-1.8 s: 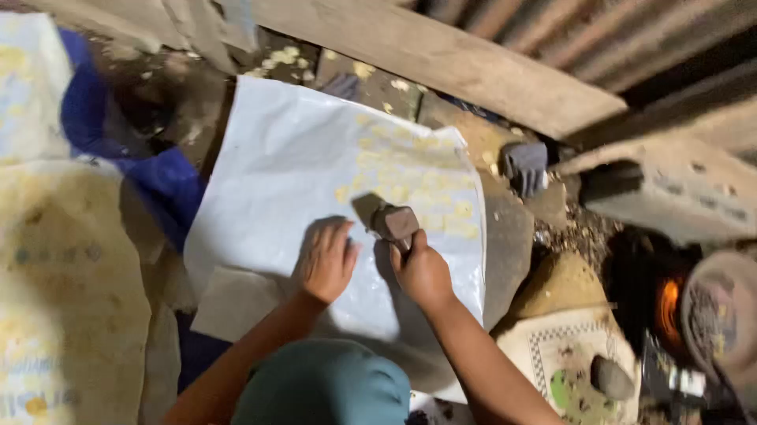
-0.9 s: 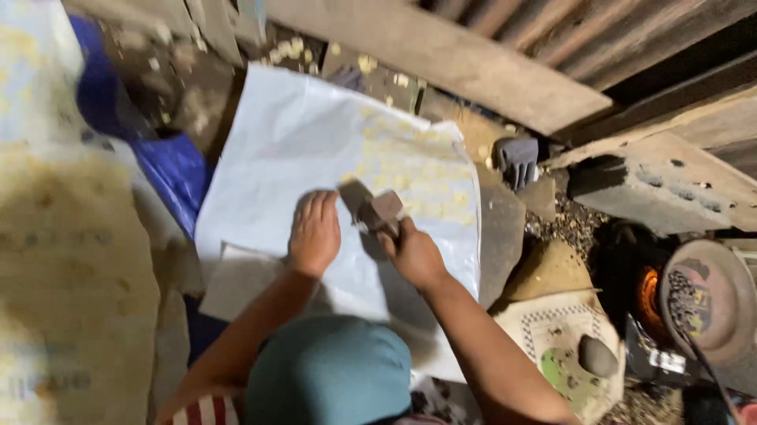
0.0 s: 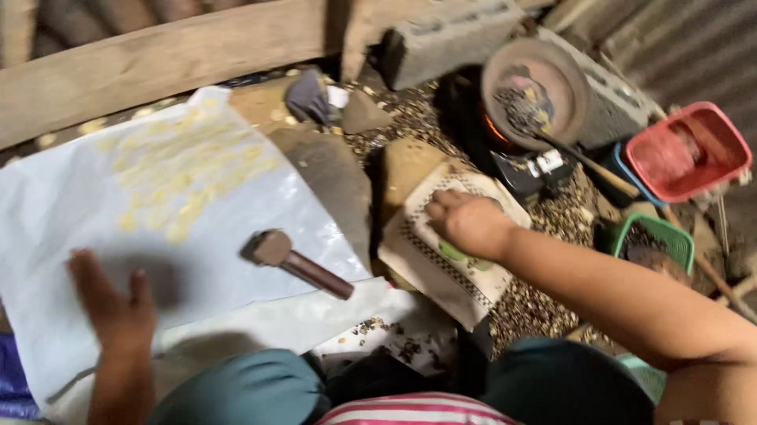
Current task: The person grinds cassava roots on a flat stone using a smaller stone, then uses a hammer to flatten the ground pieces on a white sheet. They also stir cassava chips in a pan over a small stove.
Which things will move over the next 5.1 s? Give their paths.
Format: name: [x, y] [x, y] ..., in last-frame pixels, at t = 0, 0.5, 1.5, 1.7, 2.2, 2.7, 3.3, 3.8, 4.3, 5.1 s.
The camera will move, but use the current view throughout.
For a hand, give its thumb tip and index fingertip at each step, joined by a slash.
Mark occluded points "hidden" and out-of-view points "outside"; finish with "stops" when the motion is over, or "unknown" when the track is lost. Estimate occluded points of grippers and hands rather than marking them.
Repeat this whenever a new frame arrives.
metal skimmer with dark handle: [662, 269] [662, 269] [638, 273] [658, 258] [740, 274] [677, 271] [691, 273] [687, 272] [688, 274] [615, 115]
wooden-handled skimmer with printed label: [535, 123] [535, 123] [535, 123] [535, 123] [535, 123] [535, 123] [535, 123] [539, 119] [553, 109] [585, 74]
left hand: [138, 272]/[87, 253] [384, 205]/[409, 173] [497, 269]/[505, 259] [491, 278]/[499, 265] [481, 287]/[492, 275] [508, 295]/[520, 283] [597, 184]/[578, 185] [602, 165]/[605, 175] [569, 175]/[567, 180] [576, 148]/[567, 159]
right hand: [437, 226]/[441, 217] [512, 260]/[516, 257] [570, 318]/[574, 327] [596, 304]/[603, 316] [685, 361]/[707, 352] [635, 325]/[636, 320] [648, 337]/[654, 329] [681, 343]/[674, 334] [689, 356]/[684, 346] [613, 195]/[613, 177]

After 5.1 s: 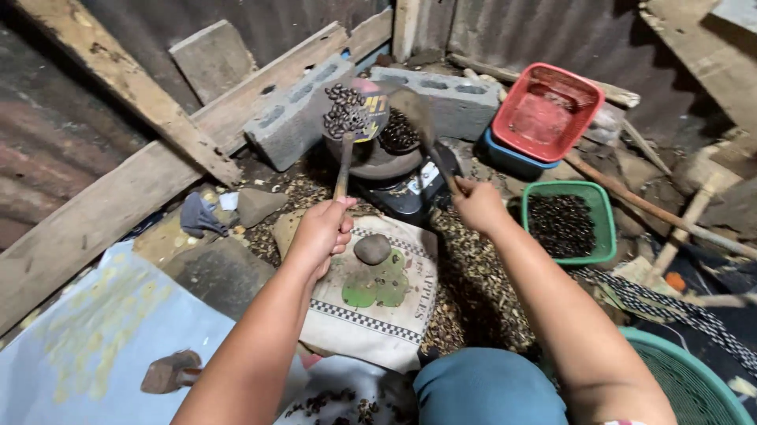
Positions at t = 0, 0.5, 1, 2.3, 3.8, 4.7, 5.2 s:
small round grey stone: [373, 249] [373, 249] [373, 249] hidden [406, 216] [378, 288] [378, 288]
apple-print cloth with checkered border: [371, 289] [371, 289] [371, 289] [371, 289] [392, 279] [357, 282] [357, 282]
metal skimmer with dark handle: [416, 132] [388, 149] [404, 132] [583, 216] stops
wooden-handled skimmer with printed label: [351, 122] [340, 119] [336, 126] [381, 152] [379, 141] [385, 138] [389, 140]
left hand: [342, 197]/[355, 202] [325, 196]/[341, 200] [313, 203]/[330, 208] [400, 231]/[398, 222] [380, 273]/[385, 263] [347, 281]/[348, 282] [347, 275]/[345, 281]
right hand: [455, 199]/[454, 180] [436, 185]/[439, 179] [440, 206]/[435, 181] [418, 203]/[430, 213] [390, 231]/[396, 188] [435, 185]/[439, 180] [454, 179]/[456, 172]

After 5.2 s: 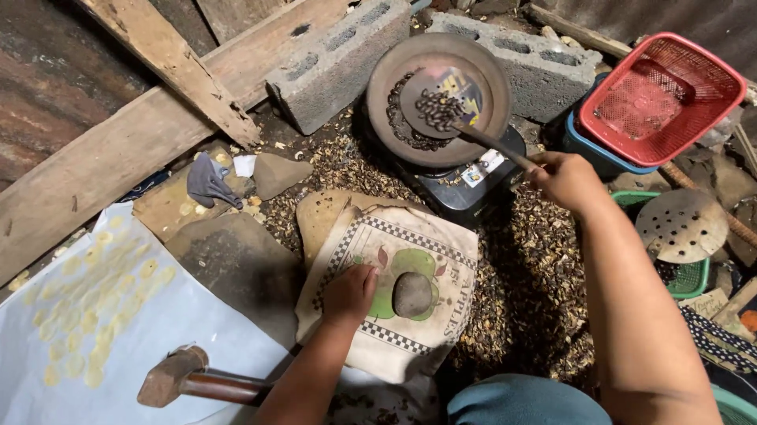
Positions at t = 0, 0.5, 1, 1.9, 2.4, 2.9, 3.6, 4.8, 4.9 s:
small round grey stone: [413, 295] [413, 295] [413, 295] [442, 273] [404, 274] [426, 268] [413, 253] [389, 257] [396, 266]
left hand: [377, 273]/[373, 277] [372, 268]/[370, 268] [365, 266]/[365, 265] [385, 278]/[388, 265] [387, 280]/[383, 262] [383, 280]/[386, 270] [376, 280]/[371, 271] [387, 291]/[379, 281] [377, 286]/[370, 276]
right hand: [527, 174]/[528, 164] [420, 101]/[456, 86] [443, 82]/[442, 95] [435, 287]/[441, 259] [403, 291]/[397, 264] [426, 283]/[424, 253] [411, 265]/[413, 242] [392, 272]/[385, 247] [399, 283]/[389, 259]

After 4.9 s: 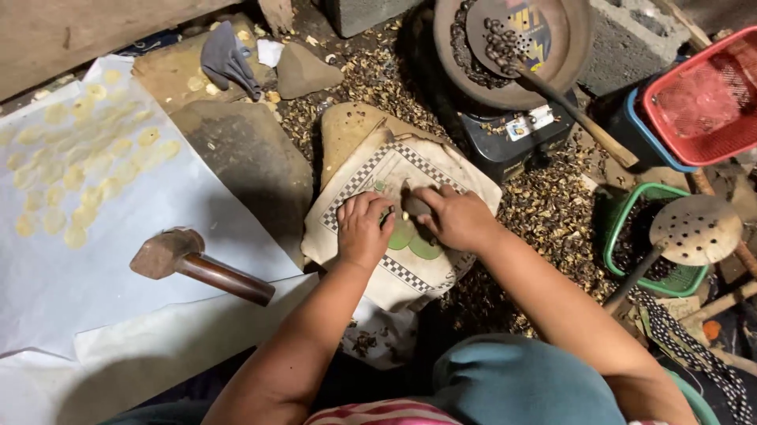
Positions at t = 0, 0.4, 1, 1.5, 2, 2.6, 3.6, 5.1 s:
small round grey stone: [418, 203] [396, 203] [389, 202] [392, 206] [388, 194] [368, 203] [368, 193] [428, 188]
left hand: [394, 218]/[390, 205] [380, 219]/[380, 197] [378, 218]/[371, 195] [375, 215]/[372, 206] [360, 214]/[363, 201] [358, 220]/[348, 205] [355, 216]/[345, 186] [388, 219]/[381, 216]
right hand: [422, 218]/[416, 193] [404, 219]/[397, 192] [394, 220]/[393, 190] [400, 224]/[393, 196] [393, 210]/[395, 183] [377, 221]/[368, 192] [375, 213]/[379, 188] [422, 234]/[429, 227]

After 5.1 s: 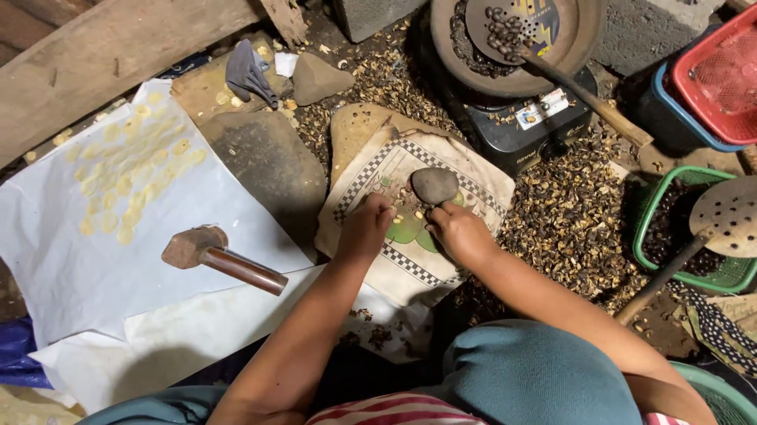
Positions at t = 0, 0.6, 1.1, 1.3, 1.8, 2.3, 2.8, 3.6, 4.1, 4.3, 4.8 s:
handful of yellow kernels: [405, 217] [405, 217] [405, 217] [405, 217] [387, 206] [390, 223] [359, 221] [373, 225] [360, 223] [370, 225] hidden
left hand: [393, 214]/[387, 211] [402, 234]/[401, 235] [360, 203]/[363, 192] [376, 218]/[378, 207] [394, 206]/[392, 199] [393, 204]/[403, 212] [365, 195]/[380, 181] [381, 202]/[390, 208] [363, 200]/[370, 206] [374, 207]/[383, 205] [297, 148]/[317, 149]
right hand: [430, 228]/[437, 221] [437, 216]/[439, 212] [425, 230]/[420, 223] [412, 214]/[405, 210] [401, 233]/[402, 224] [415, 209]/[413, 201] [437, 215]/[436, 208] [443, 228]/[440, 232] [424, 233]/[421, 230] [415, 252]/[418, 242] [419, 177]/[413, 169]

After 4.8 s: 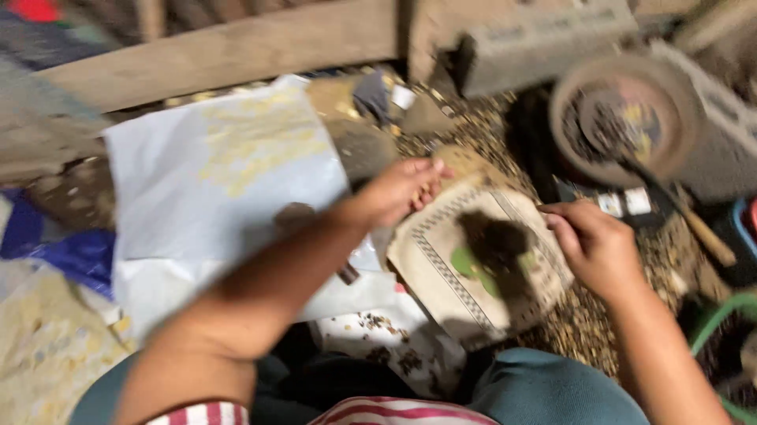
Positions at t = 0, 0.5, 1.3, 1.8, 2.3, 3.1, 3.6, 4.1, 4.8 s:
hammer with brown handle: [310, 234] [299, 223] [328, 159] [326, 162] [305, 164] [288, 174] [267, 176] [270, 171] [266, 194]
left hand: [434, 168]/[444, 174] [229, 180]/[231, 177] [299, 176]/[297, 177] [286, 185]/[281, 182] [279, 184]/[277, 180] [247, 196]/[248, 191] [250, 200]/[248, 192] [243, 205]/[246, 201] [226, 213]/[217, 202]
right hand: [542, 223]/[538, 215] [297, 242]/[319, 232] [330, 176]/[349, 176] [320, 176]/[346, 169] [302, 182]/[327, 183] [282, 187]/[304, 186] [265, 193]/[290, 197] [264, 188]/[289, 182] [265, 210]/[284, 201]

